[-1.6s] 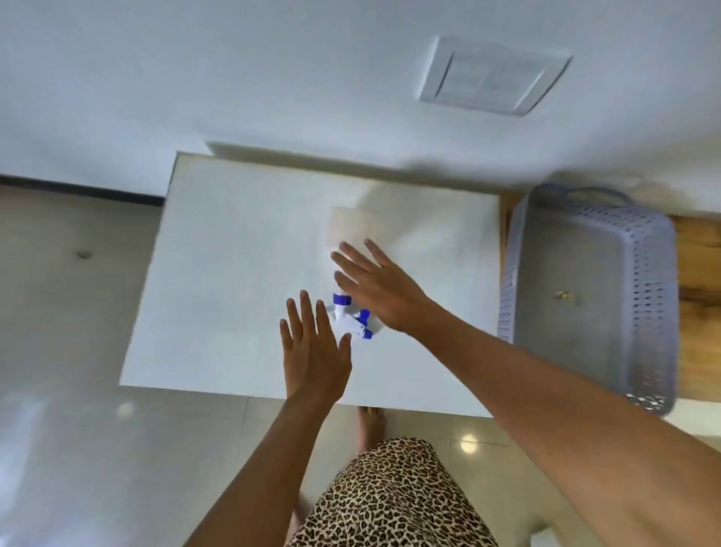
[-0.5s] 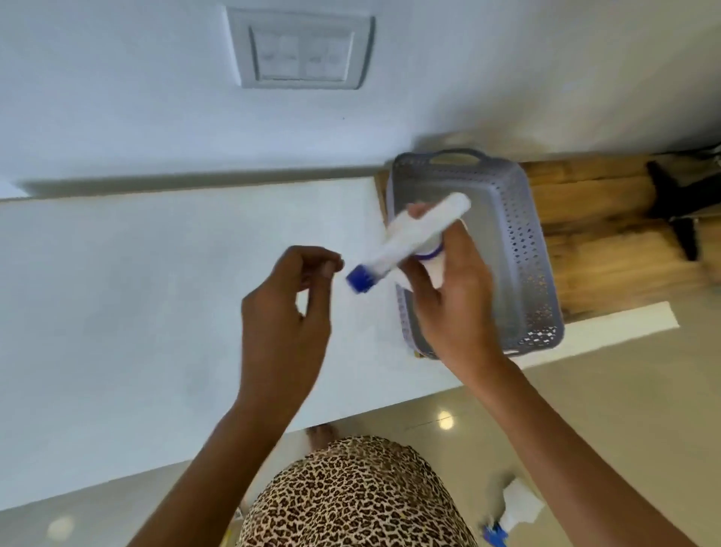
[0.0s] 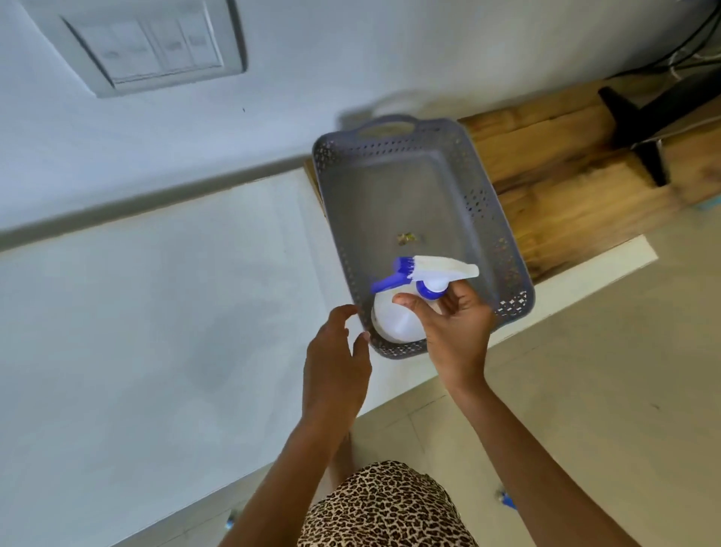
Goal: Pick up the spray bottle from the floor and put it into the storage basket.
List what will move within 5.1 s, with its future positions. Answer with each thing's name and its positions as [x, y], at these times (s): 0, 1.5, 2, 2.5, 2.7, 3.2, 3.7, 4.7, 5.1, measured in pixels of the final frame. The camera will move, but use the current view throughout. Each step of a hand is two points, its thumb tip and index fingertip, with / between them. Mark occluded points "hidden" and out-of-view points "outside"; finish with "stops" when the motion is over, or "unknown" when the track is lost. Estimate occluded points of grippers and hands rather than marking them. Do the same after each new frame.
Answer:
spray bottle with dark blue trigger and white head: [410, 302] [431, 301] stops
spray bottle with yellow trigger and light blue nozzle: [233, 519] [233, 519] [233, 519] outside outside outside hidden [391, 249] [388, 254]
left hand: [366, 330]/[358, 300] outside outside outside outside outside unknown
right hand: [398, 296]/[424, 269] outside outside outside outside outside unknown

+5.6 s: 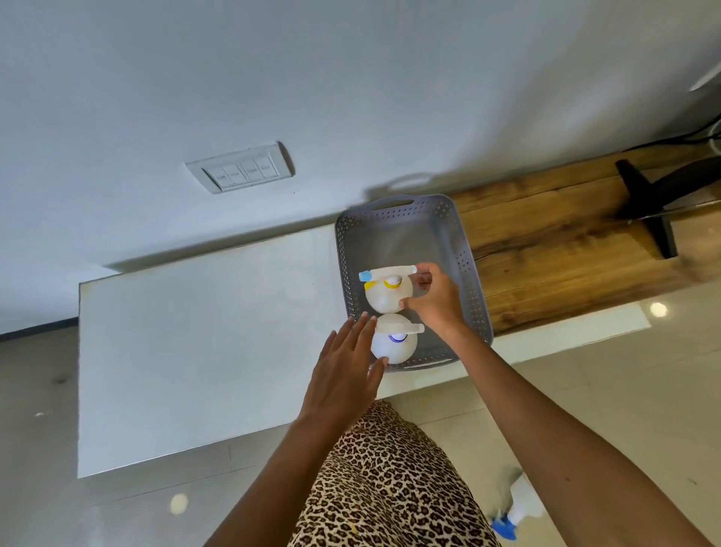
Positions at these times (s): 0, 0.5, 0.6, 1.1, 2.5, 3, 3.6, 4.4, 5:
spray bottle with blue head and red label: [522, 503] [522, 503] [522, 503] [522, 503] [566, 533] outside outside [407, 244] [383, 217]
left hand: [386, 353]/[375, 310] [430, 453]/[436, 411] [454, 495]/[465, 455] outside [512, 509]/[518, 494] outside unknown
right hand: [397, 301]/[416, 269] [480, 422]/[508, 395] [507, 474]/[533, 452] outside outside/[550, 524] outside unknown

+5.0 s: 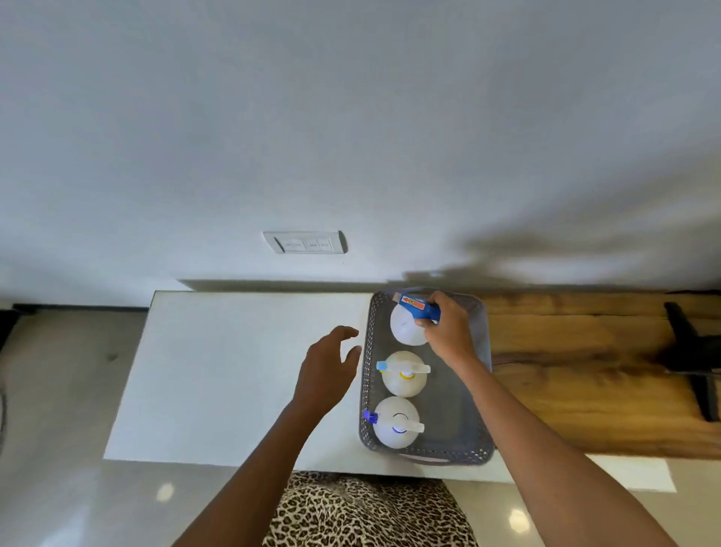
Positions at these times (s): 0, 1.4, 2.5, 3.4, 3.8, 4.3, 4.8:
spray bottle with teal and pink head: hidden hidden [170, 345] [170, 345] [170, 345] [180, 344] [191, 337]
left hand: [357, 345]/[357, 331] [307, 378]/[308, 363] outside outside [49, 394]/[57, 384] [153, 385]/[158, 377] [159, 385]/[161, 377]
right hand: [422, 325]/[423, 314] [387, 314]/[393, 286] [2, 424]/[5, 390] outside/[7, 378] [101, 380]/[111, 376] [182, 370]/[188, 360] [186, 359]/[194, 360]

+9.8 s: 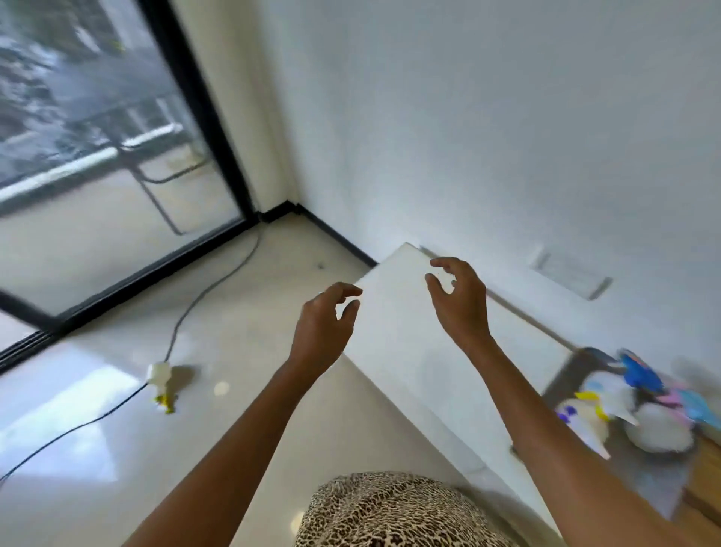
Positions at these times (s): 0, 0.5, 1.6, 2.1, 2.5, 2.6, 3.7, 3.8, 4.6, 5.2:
spray bottle with yellow trigger and yellow nozzle: [161, 381] [161, 381] [161, 381] [158, 378] [166, 373] [166, 364] [54, 233] [89, 229] [480, 374] outside
left hand: [354, 300]/[361, 292] [117, 339]/[123, 328] [41, 367]/[46, 364] [147, 416]/[148, 417] [150, 414]/[150, 415] [139, 408]/[141, 409] [41, 218]/[38, 210] [71, 211]/[69, 199] [482, 356]/[499, 323] [691, 413]/[692, 401]
right hand: [431, 277]/[430, 264] [185, 292]/[182, 286] [88, 355]/[90, 356] [154, 390]/[153, 392] [148, 387]/[152, 391] [150, 377]/[148, 383] outside/[24, 188] [25, 200]/[50, 179] [480, 329]/[495, 320] outside

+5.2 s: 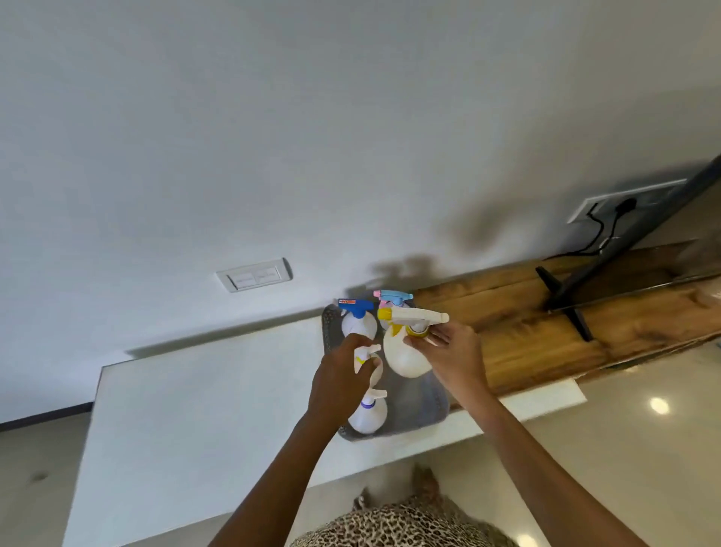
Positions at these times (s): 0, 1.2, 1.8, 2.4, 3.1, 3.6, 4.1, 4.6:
left hand: [376, 356]/[372, 342] [377, 348]/[371, 338] [427, 340]/[432, 330] outside unknown
right hand: [403, 341]/[412, 325] [407, 352]/[415, 332] [458, 354]/[487, 327] outside unknown

